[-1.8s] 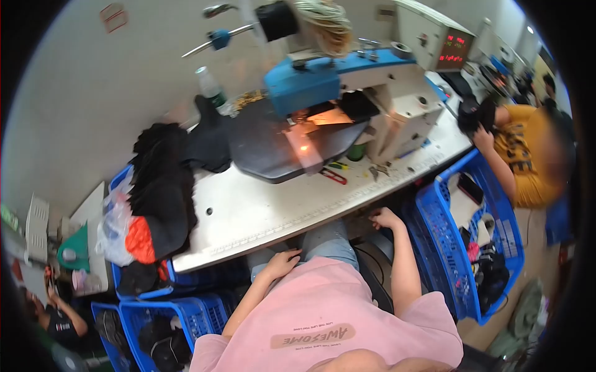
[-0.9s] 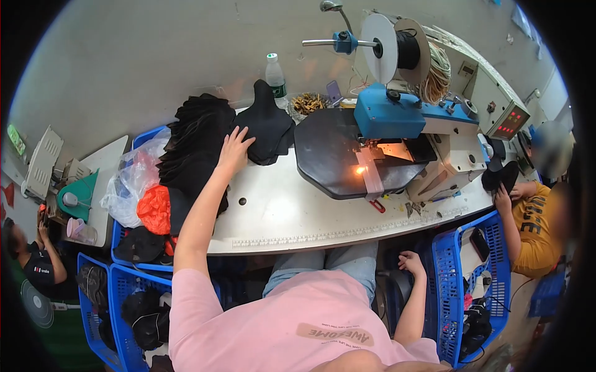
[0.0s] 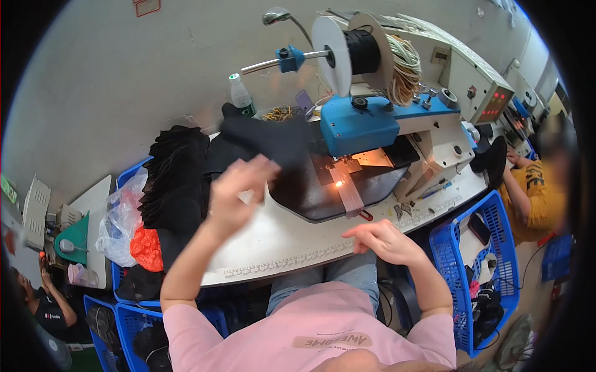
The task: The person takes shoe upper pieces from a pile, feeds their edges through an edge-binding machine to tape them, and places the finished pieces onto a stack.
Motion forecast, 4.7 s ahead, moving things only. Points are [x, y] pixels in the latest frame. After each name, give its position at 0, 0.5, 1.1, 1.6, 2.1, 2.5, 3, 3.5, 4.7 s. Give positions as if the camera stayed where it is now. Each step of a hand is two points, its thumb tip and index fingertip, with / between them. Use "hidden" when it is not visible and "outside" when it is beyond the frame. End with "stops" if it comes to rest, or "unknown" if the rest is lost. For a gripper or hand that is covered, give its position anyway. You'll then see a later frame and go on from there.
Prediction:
black shoe upper piece: [270, 141] [310, 205] [309, 198] [305, 192] [304, 176] [295, 151] [286, 128] [270, 160] [301, 204]
left hand: [264, 183]/[267, 180] [337, 225]/[337, 195] [340, 209]/[339, 183] [340, 196]/[340, 171] [333, 179]/[335, 161] [333, 173]/[330, 153] [329, 159]/[323, 137] [312, 173]/[292, 146] [341, 195]/[341, 171]
right hand: [352, 236]/[347, 237] [361, 221]/[364, 215] [350, 184]/[348, 169] [350, 172]/[349, 160] [354, 171]/[352, 161] [353, 171]/[351, 161] [347, 179]/[343, 165] [333, 190]/[333, 181] [349, 177]/[349, 163]

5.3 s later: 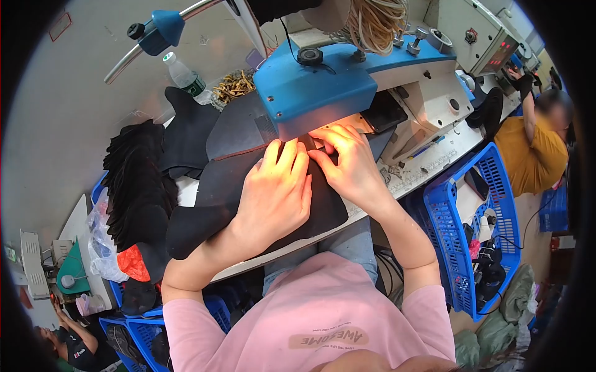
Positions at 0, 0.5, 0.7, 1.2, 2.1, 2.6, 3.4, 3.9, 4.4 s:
black shoe upper piece: [256, 200] [255, 190] [258, 184] [262, 156] [242, 213] [250, 263] [142, 310] [129, 273] [144, 249]
left hand: [305, 180]/[302, 148] [302, 163]/[296, 138] [297, 152]/[295, 129] [283, 127]/[289, 114] [266, 173]/[256, 132] [295, 231]/[286, 184] [231, 227]/[230, 206] [167, 282]/[166, 272] [144, 239]/[136, 242]
right hand: [315, 153]/[314, 135] [313, 154]/[314, 136] [313, 153]/[314, 136] [311, 157]/[310, 145] [313, 156]/[307, 146] [298, 179]/[302, 174] [260, 206]/[258, 203] stops

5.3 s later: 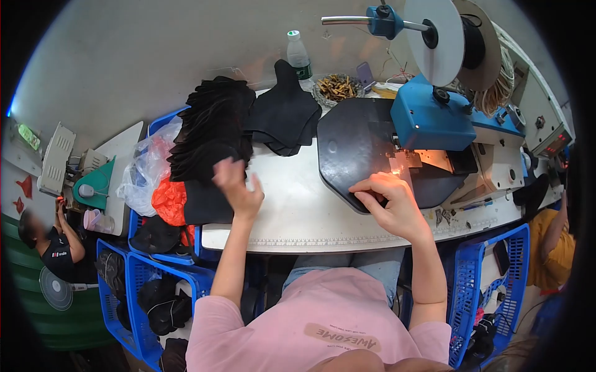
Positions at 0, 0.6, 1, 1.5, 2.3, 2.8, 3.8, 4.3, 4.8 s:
black shoe upper piece: [283, 110] [286, 99] [287, 97] [264, 84] [300, 103] [280, 122] [351, 184] [358, 181] [353, 180]
black shoe upper piece: hidden hidden hidden hidden [301, 157] [294, 163] [291, 171] stops
left hand: [252, 175]/[238, 159] [273, 120]/[273, 115] [270, 111]/[269, 109] [239, 82]/[240, 83] [295, 115]/[295, 107] [270, 99]/[264, 99] [380, 221]/[391, 186] [391, 217]/[399, 183] [394, 201]/[403, 169]
right hand: [360, 195]/[355, 192] [361, 195]/[356, 192] [361, 195]/[356, 192] [362, 195]/[357, 191] [351, 210]/[343, 199] [299, 199]/[304, 178] [404, 215]/[407, 211] [408, 187]/[410, 165] [411, 169]/[412, 154]

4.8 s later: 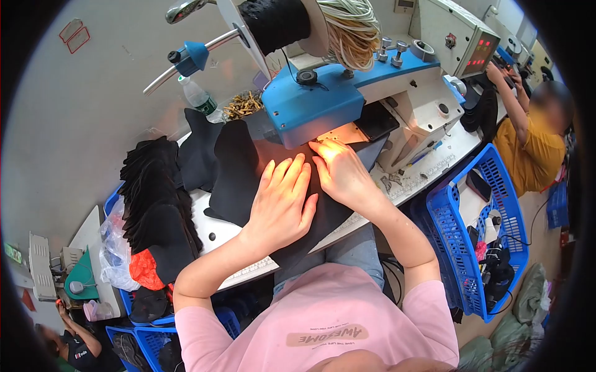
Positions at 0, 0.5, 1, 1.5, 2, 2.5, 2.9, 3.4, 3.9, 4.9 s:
black shoe upper piece: [270, 193] [265, 180] [246, 149] [229, 132] [249, 201] [268, 204] [270, 203] [268, 199] [262, 193] [219, 139]
left hand: [311, 197]/[306, 164] [300, 177]/[299, 150] [298, 164]/[288, 136] [278, 141]/[267, 114] [285, 190]/[273, 164] [310, 186]/[302, 158] [310, 182]/[303, 155] [309, 180]/[303, 152] [304, 167]/[300, 154] [283, 139]/[268, 111]
right hand: [318, 160]/[314, 144] [321, 158]/[318, 145] [317, 160]/[311, 151] [315, 167]/[306, 153] [308, 180]/[310, 167] [316, 165]/[317, 149] [315, 160]/[314, 146] [316, 159]/[313, 144] [318, 157]/[317, 145] [315, 164]/[308, 152]

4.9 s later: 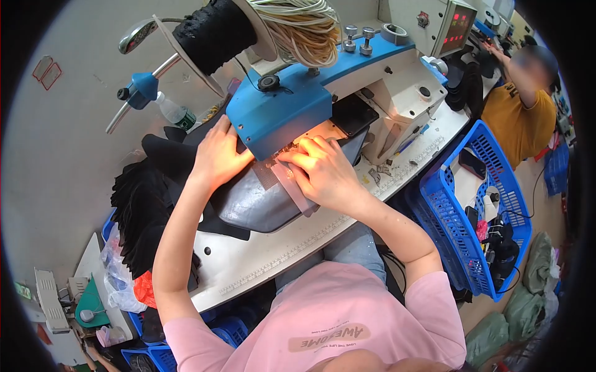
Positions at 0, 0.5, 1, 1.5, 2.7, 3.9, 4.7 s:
black shoe upper piece: [196, 156] [216, 200] [227, 228] [212, 238] [217, 239] [120, 304] [156, 263]
left hand: [259, 147]/[242, 120] [276, 223]/[248, 175] [290, 245]/[240, 198] [236, 256]/[239, 230] [232, 244]/[230, 238] [131, 345]/[117, 338] [150, 265]/[138, 272]
right hand: [292, 170]/[285, 159] [291, 170]/[287, 161] [268, 206]/[281, 205] [238, 241]/[233, 235] [250, 240]/[240, 231] [264, 193]/[257, 185] [263, 196]/[260, 194]

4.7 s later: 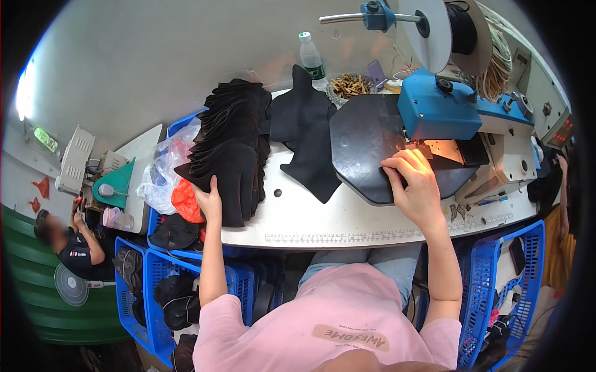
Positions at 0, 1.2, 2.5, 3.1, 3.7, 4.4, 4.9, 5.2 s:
black shoe upper piece: [223, 177] [246, 174] stops
black shoe upper piece: [312, 158] [297, 113] [360, 180] [367, 173] [377, 169] [375, 134] [362, 105] [351, 105]
left hand: [214, 176]/[195, 176] [286, 131]/[286, 110] [405, 185]/[412, 159] [412, 173]/[417, 149] [416, 175]/[413, 157] [404, 160]/[407, 131] [398, 135]/[398, 114] [383, 132]/[375, 100]
right hand: [389, 169]/[388, 166] [386, 169]/[389, 168] [415, 173]/[420, 153] [421, 161]/[420, 144] [425, 161]/[424, 147] [422, 159]/[422, 148] [412, 165]/[415, 148] [417, 168]/[416, 152]

